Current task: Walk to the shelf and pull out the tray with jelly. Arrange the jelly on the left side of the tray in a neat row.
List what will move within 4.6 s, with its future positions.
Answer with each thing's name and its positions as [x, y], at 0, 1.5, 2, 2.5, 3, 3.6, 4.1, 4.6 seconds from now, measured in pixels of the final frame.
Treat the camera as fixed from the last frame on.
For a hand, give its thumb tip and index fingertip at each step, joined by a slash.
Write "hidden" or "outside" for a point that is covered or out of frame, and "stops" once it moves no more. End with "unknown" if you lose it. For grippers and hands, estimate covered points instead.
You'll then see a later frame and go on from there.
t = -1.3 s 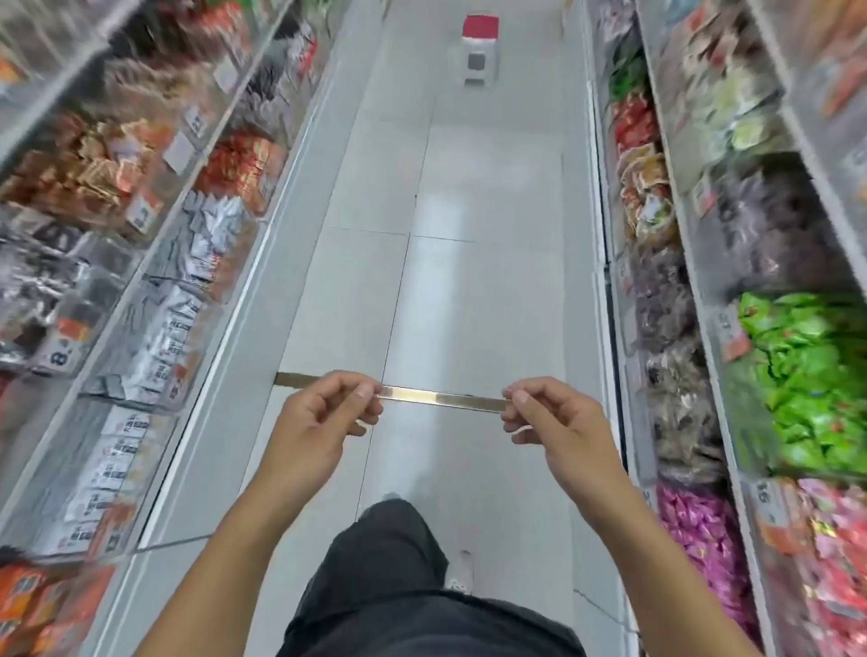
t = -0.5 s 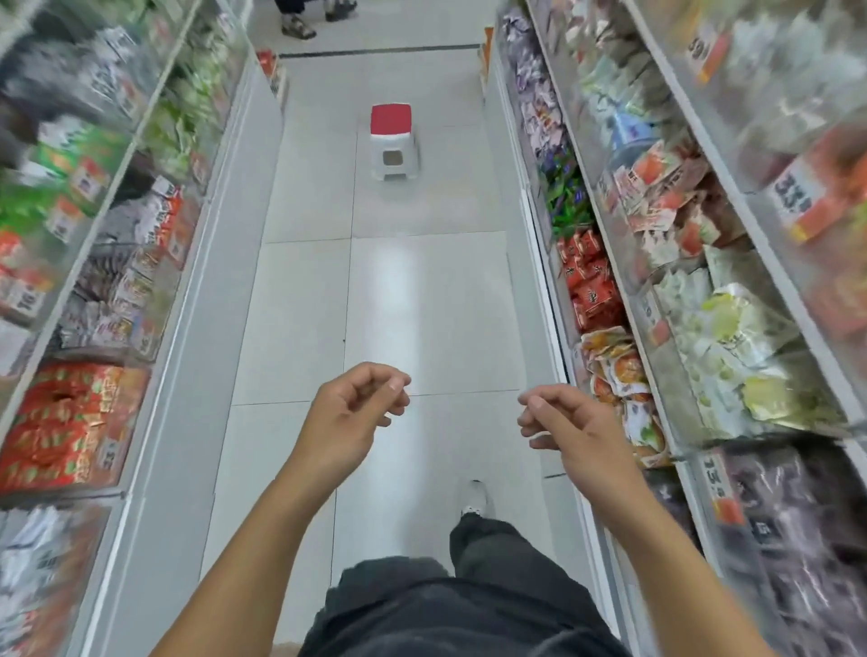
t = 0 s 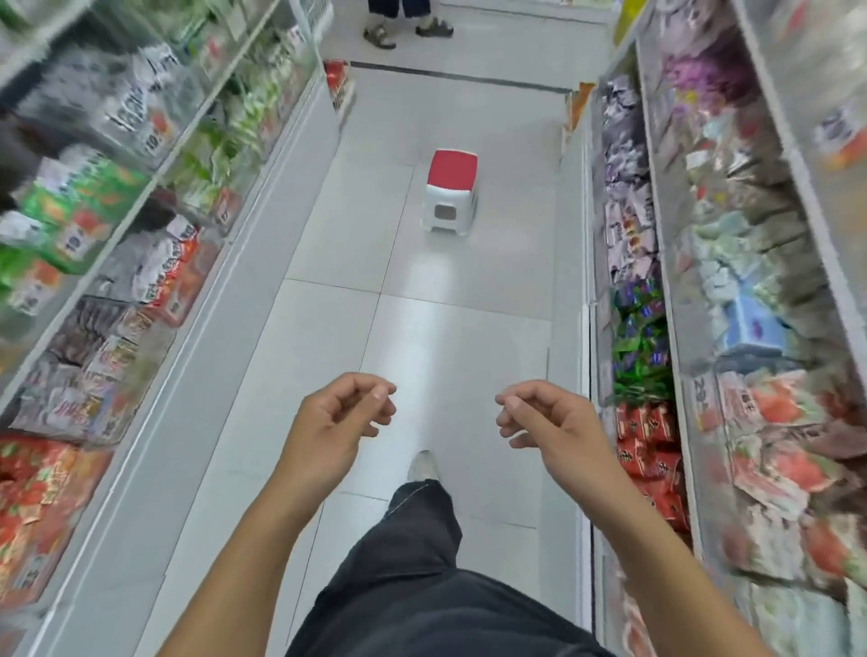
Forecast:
left hand: [379, 391]/[394, 395] outside outside [613, 36]/[611, 41] [596, 104]/[600, 101] [582, 95]/[580, 92] [599, 71]/[603, 71] [589, 97]/[610, 80]
right hand: [510, 402]/[499, 404] outside outside [604, 59]/[610, 66] [599, 114]/[599, 121] [584, 104]/[579, 112] [595, 74]/[603, 78] [599, 97]/[605, 106]

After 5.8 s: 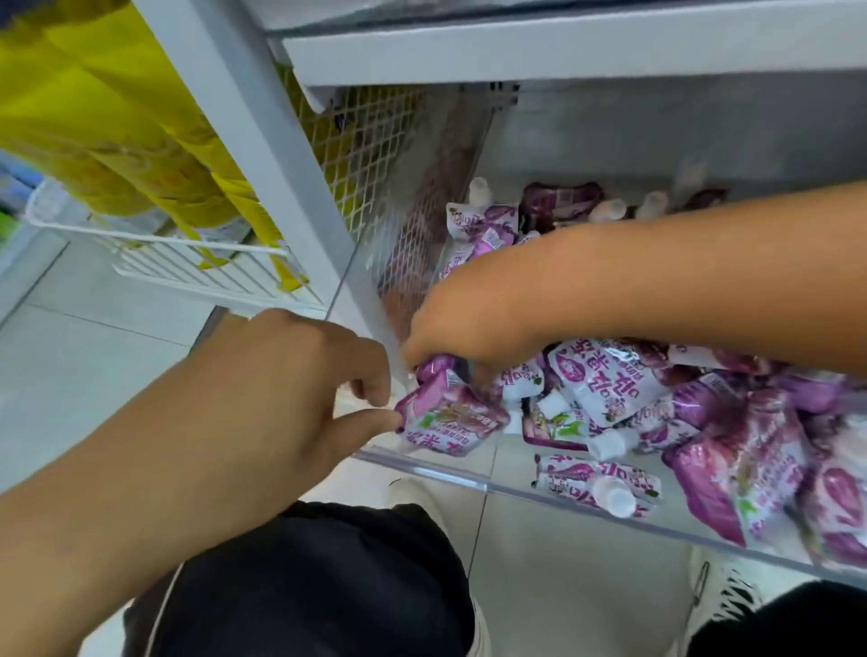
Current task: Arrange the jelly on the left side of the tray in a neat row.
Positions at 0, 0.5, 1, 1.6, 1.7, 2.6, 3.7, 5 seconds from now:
purple jelly pouch: [450, 413] [442, 420] [431, 429] [449, 430] [447, 423] [422, 456] [416, 465] [416, 465]
purple jelly pouch: hidden hidden [546, 397] [546, 397] [533, 388] [433, 380] [427, 430] [427, 430]
purple jelly pouch: hidden [468, 267] [476, 311] [450, 279] [450, 279] [450, 279] [430, 321] [445, 385]
purple jelly pouch: hidden hidden hidden [515, 260] [515, 260] [515, 260] hidden [452, 342]

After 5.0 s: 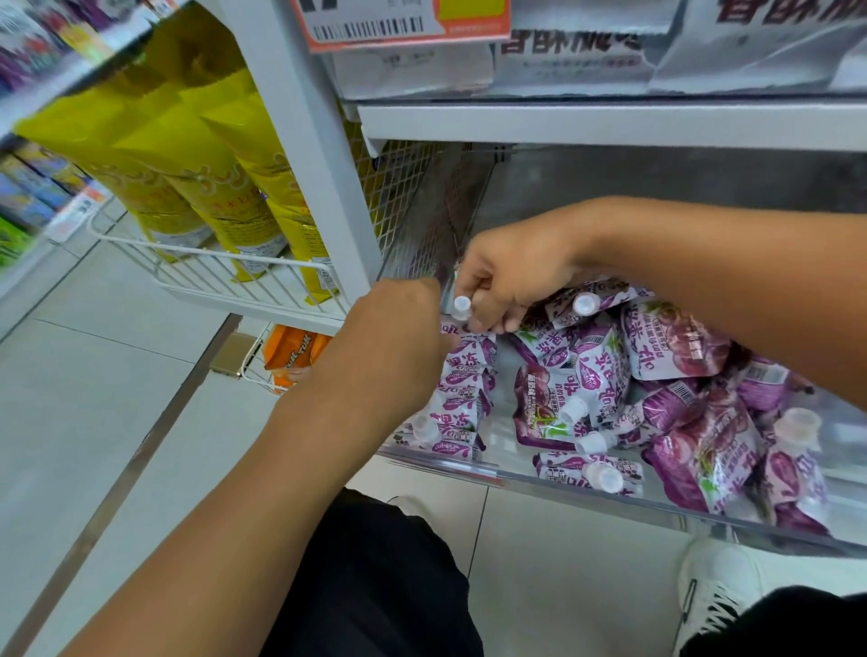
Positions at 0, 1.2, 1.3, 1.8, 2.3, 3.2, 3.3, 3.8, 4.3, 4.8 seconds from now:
purple jelly pouch: hidden [471, 297] [472, 292] [470, 323] hidden hidden hidden hidden hidden hidden
purple jelly pouch: hidden hidden hidden [474, 266] [487, 310] [486, 280] hidden hidden hidden hidden
purple jelly pouch: hidden hidden hidden hidden hidden [555, 270] [555, 270] [461, 232] [489, 248] [485, 268]
purple jelly pouch: [538, 243] [538, 243] [538, 243] [538, 243] [538, 243] [538, 243] [538, 243] [534, 245] [532, 247] [504, 197]
left hand: [461, 326]/[436, 305] [438, 314]/[445, 315] [443, 313]/[448, 305] [423, 311]/[440, 299] [488, 293]/[475, 269] [492, 268]/[466, 241] [488, 260]/[467, 235] [446, 272]/[448, 263] [491, 249]/[473, 218] [458, 260]/[456, 221]
right hand: [472, 328]/[469, 326] [497, 332]/[458, 275] [495, 314]/[451, 273] [461, 264]/[454, 261] [568, 339]/[542, 294] [554, 269]/[534, 253] [596, 256]/[589, 258] [484, 225]/[473, 215] [567, 254]/[557, 240] [532, 186]/[520, 164]

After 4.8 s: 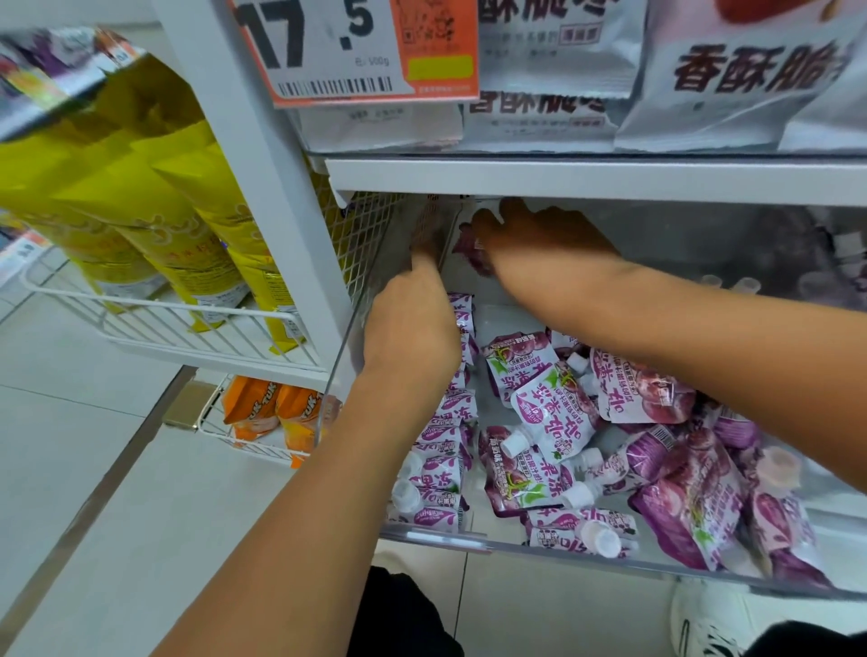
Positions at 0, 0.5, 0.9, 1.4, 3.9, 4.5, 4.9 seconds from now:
purple jelly pouch: [458, 312] [453, 313] [447, 323] [423, 337] [424, 302] stops
purple jelly pouch: [475, 247] [447, 284] [434, 292] stops
purple jelly pouch: [581, 532] [581, 532] [581, 532] [581, 532] [515, 505] [514, 511] [513, 521]
left hand: [430, 305]/[427, 267] [441, 324]/[431, 293] [464, 356]/[434, 280] [376, 365]/[403, 313] [516, 521]/[495, 483] [528, 525]/[519, 508] [527, 538]/[520, 516]
right hand: [501, 232]/[487, 211] [442, 275]/[426, 262] [461, 281]/[454, 290] [444, 244]/[423, 285] [515, 507]/[519, 496] [552, 387]/[549, 372] [535, 430]/[558, 409]

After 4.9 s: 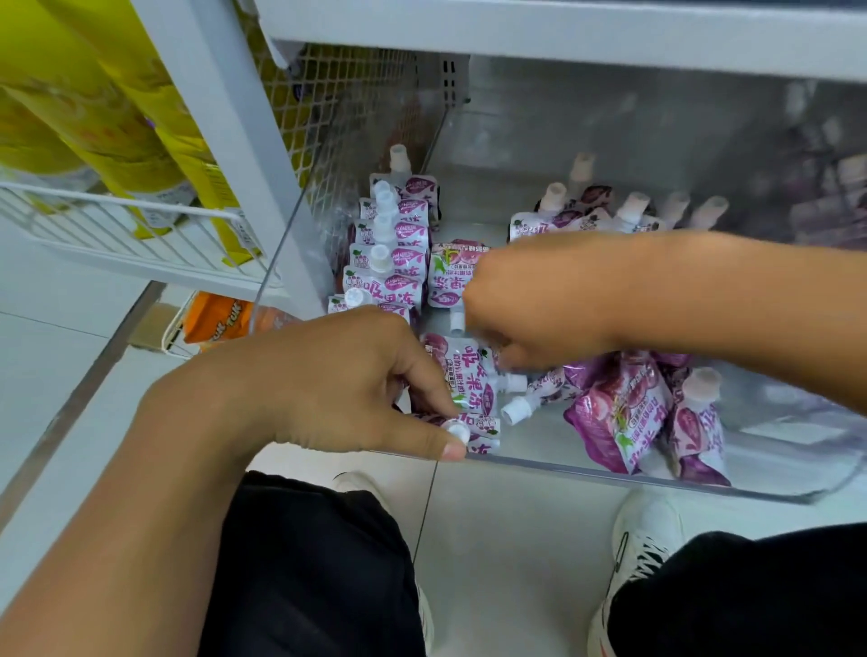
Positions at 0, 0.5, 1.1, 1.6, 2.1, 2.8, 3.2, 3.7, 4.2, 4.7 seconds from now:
purple jelly pouch: [467, 435] [461, 432] [460, 435] [448, 431] stops
purple jelly pouch: [461, 374] [459, 372] [469, 392] [444, 395] [460, 394] [451, 392] [448, 398] [455, 389] [446, 394] [446, 394]
purple jelly pouch: hidden hidden hidden hidden [517, 325] [517, 335] [508, 334] [510, 325] [444, 365] [459, 364]
left hand: [478, 450]/[475, 431] [474, 466]/[441, 438] [456, 455]/[430, 421] [368, 378]/[440, 367] [460, 391]/[462, 385] [478, 353]/[419, 394] [481, 363]/[397, 395] [480, 394]/[451, 386] [458, 362]/[430, 358] [483, 338]/[437, 360]
right hand: [500, 351]/[525, 329] [459, 381]/[465, 337] [471, 404]/[419, 360] [488, 454]/[464, 386] [547, 358]/[478, 282] [576, 315]/[518, 313] [489, 295]/[474, 296] [489, 275]/[495, 271] [437, 376]/[437, 376] [495, 295]/[479, 265]

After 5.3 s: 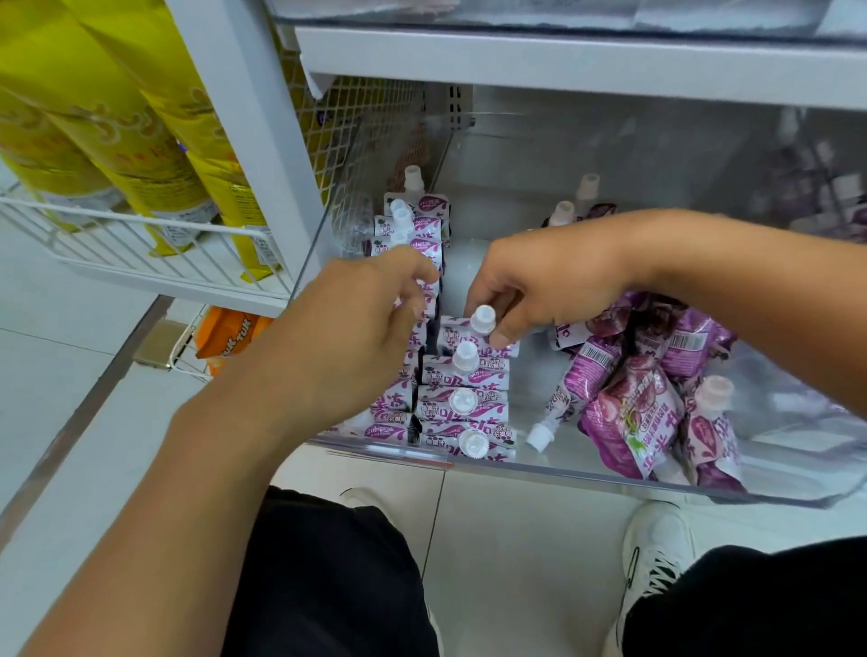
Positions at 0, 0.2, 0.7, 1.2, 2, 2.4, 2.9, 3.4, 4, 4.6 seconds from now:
purple jelly pouch: [585, 375] [585, 375] [576, 391] [527, 266] [483, 309] [480, 308] [484, 316] stops
purple jelly pouch: hidden hidden hidden [542, 336] [538, 337] [559, 261] [488, 280] [491, 287] stops
purple jelly pouch: [547, 253] [547, 253] [547, 253] [547, 253] [547, 253] [544, 253] [539, 254] [535, 255] [493, 257] [490, 256]
purple jelly pouch: [594, 222] [594, 222] [594, 222] [594, 222] [594, 222] [594, 222] [594, 222] [594, 222] [594, 222] [539, 197]
left hand: [422, 297]/[443, 280] [494, 323]/[486, 310] [486, 344]/[477, 331] [467, 319]/[468, 327] [470, 264]/[458, 291] [449, 264]/[449, 274] [479, 247]/[463, 232] [494, 258]/[477, 265] [508, 241]/[481, 228] [493, 246]/[476, 233]
right hand: [486, 345]/[497, 341] [487, 339]/[487, 344] [569, 376]/[594, 376] [550, 219]/[565, 240] [533, 369]/[537, 309] [553, 293]/[565, 251] [500, 279]/[484, 285] [561, 226]/[560, 224] [603, 328]/[622, 269] [582, 173]/[530, 164]

